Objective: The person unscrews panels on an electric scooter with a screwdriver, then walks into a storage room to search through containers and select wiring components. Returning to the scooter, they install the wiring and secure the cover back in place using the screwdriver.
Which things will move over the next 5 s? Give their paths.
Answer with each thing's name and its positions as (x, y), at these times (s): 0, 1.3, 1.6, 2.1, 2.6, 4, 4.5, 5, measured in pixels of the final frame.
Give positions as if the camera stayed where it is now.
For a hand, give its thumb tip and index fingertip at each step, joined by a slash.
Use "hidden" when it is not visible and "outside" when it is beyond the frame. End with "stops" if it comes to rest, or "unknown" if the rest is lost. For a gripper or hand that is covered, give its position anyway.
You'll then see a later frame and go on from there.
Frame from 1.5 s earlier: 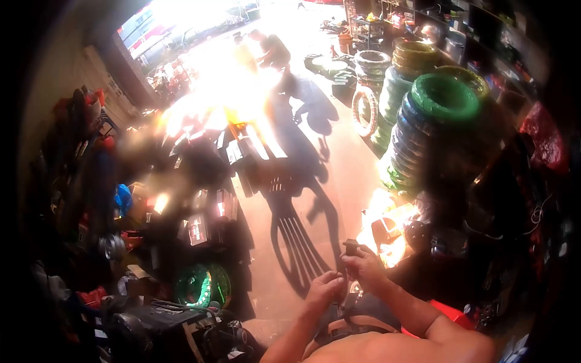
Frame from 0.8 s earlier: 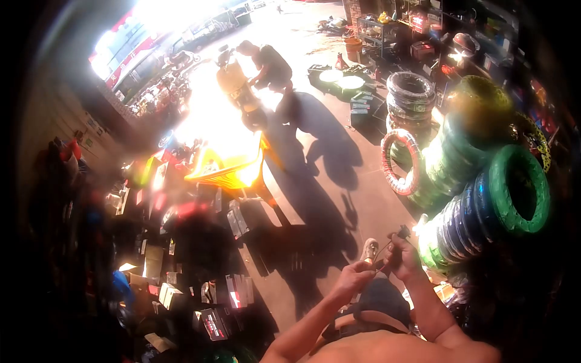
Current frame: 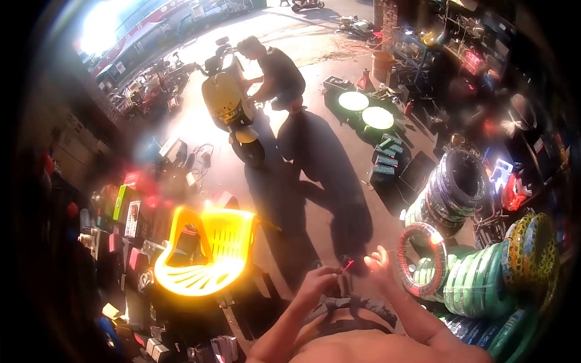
small black wiring component with red wire and white plug: (348, 265) (224, 124) (195, 127) (164, 139) (153, 128) (213, 94) (232, 109) (233, 110)
left hand: (336, 277)/(341, 274) (216, 109)/(217, 109) (189, 114)/(189, 114) (155, 130)/(155, 131) (149, 120)/(149, 121) (213, 85)/(213, 86) (227, 102)/(227, 104) (241, 101)/(245, 98)
right hand: (366, 259)/(368, 248) (224, 105)/(223, 109) (225, 96)/(226, 98) (205, 74)/(207, 74) (195, 67)/(198, 70) (204, 77)/(206, 80) (201, 84)/(204, 86) (206, 73)/(208, 74)

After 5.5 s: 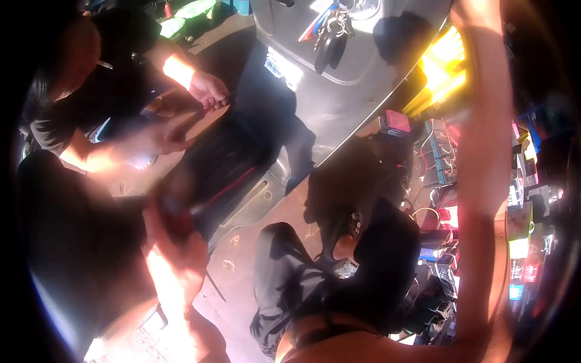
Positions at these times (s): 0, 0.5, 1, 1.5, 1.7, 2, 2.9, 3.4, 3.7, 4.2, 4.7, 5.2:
worn red-handled screwdriver: (184, 231) (231, 256) (250, 219) (250, 212) (251, 210) (273, 197) (264, 199) (261, 210) (274, 207) (259, 218) (258, 219) (274, 210)
left hand: (190, 233)/(157, 178) (211, 276)/(198, 240) (228, 247)/(215, 219) (253, 238)/(228, 208) (266, 232)/(238, 206) (284, 216)/(257, 198) (277, 212)/(261, 185) (267, 218)/(254, 200) (279, 214)/(268, 198) (266, 229)/(254, 213) (261, 234)/(249, 218) (282, 220)/(267, 203)

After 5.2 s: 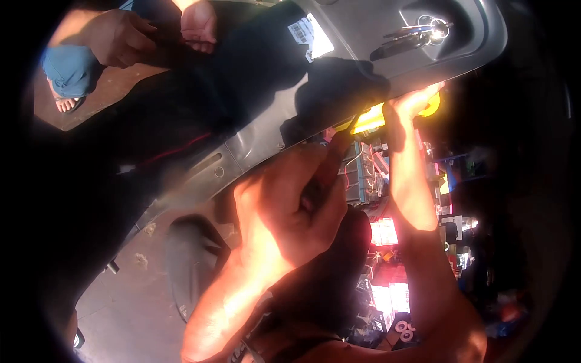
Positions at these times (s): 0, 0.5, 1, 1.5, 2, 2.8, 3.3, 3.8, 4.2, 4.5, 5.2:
worn red-handled screwdriver: (329, 168) (310, 133) (310, 157) (344, 135) (346, 141) (373, 129) (340, 146) (318, 154) (331, 163) (348, 172) (337, 140)
left hand: (331, 184)/(326, 155) (311, 150)/(308, 125) (312, 171)/(309, 144) (311, 164)/(361, 146) (309, 174)/(344, 142) (373, 162)/(366, 135) (354, 181)/(333, 140) (318, 184)/(305, 154) (324, 187)/(325, 164) (342, 214)/(351, 182) (332, 171)/(366, 150)
right hand: (443, 73)/(426, 61) (442, 71)/(423, 59) (444, 73)/(425, 58) (443, 75)/(428, 60) (440, 84)/(417, 64) (414, 90)/(394, 70) stops

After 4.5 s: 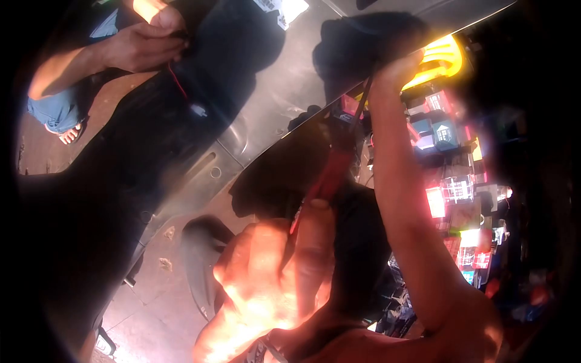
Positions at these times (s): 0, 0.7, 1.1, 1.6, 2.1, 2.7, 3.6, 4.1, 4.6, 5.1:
worn red-handled screwdriver: (329, 177) (284, 142) (308, 164) (320, 155) (305, 135) (318, 133) (227, 151) (248, 123) (258, 117) (166, 145)
left hand: (326, 235)/(327, 198) (292, 185)/(332, 154) (314, 215)/(387, 166) (281, 219)/(310, 174) (302, 188)/(284, 158) (295, 180)/(245, 138) (210, 212)/(174, 168) (228, 162)/(183, 102) (264, 150)/(183, 105) (134, 195)/(102, 157)
right hand: (422, 47)/(406, 27) (423, 45)/(402, 23) (425, 45)/(405, 26) (419, 44)/(398, 28) (419, 43)/(401, 26) (423, 43)/(405, 21) (421, 46)/(399, 30) (423, 49)/(404, 35) (428, 50)/(409, 29) (408, 58)/(395, 45)

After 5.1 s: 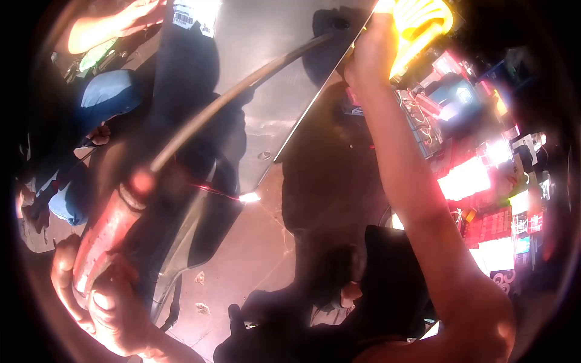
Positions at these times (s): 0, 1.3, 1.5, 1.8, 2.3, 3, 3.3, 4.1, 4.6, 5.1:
worn red-handled screwdriver: (123, 213) (158, 177) (159, 176) (143, 179) (123, 233) (75, 235) (98, 236) (67, 220) (90, 162) (140, 275)
left hand: (98, 271)/(75, 236) (165, 267)/(116, 235) (164, 240)/(117, 209) (164, 243)/(124, 210) (168, 297)/(102, 233) (116, 299)/(69, 259) (113, 258)/(77, 238) (96, 269)/(56, 235) (67, 234)/(63, 210) (119, 282)/(128, 267)
right hand: (382, 10)/(360, 2) (381, 11)/(363, 3) (381, 11)/(363, 4) (383, 9)/(363, 3) (378, 10)/(362, 1) (383, 7)/outside (384, 7)/outside (383, 7)/(364, 1) (383, 6)/outside (286, 94)/(247, 71)

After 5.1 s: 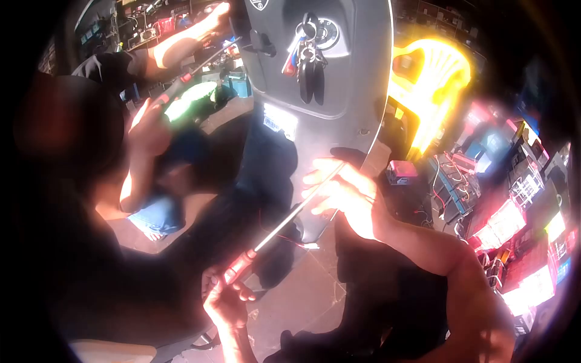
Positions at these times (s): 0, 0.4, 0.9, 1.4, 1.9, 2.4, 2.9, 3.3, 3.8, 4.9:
worn red-handled screwdriver: (243, 263) (246, 265) (333, 293) hidden hidden hidden hidden hidden hidden hidden
grey and red handled screwdriver: (177, 88) (177, 88) (177, 88) (191, 167) (309, 234) (292, 213) (314, 187) (326, 183) (323, 170) (318, 169)
left hand: (213, 275)/(220, 269) (237, 276)/(230, 264) (273, 308)/(266, 290) (173, 170)/(154, 147) (286, 251)/(275, 232) (287, 240)/(274, 217) (305, 203)/(301, 180) (323, 206)/(333, 176) (328, 189)/(321, 170) (317, 195)/(286, 155)
right hand: (333, 180)/(316, 169) (311, 206)/(299, 189) (387, 173)/(372, 177) (396, 236)/(397, 229) (350, 245)/(330, 227) (354, 175)/(344, 183) (392, 101)/(375, 96) (393, 104)/(379, 97) (392, 104)/(379, 101) (343, 160)/(319, 137)

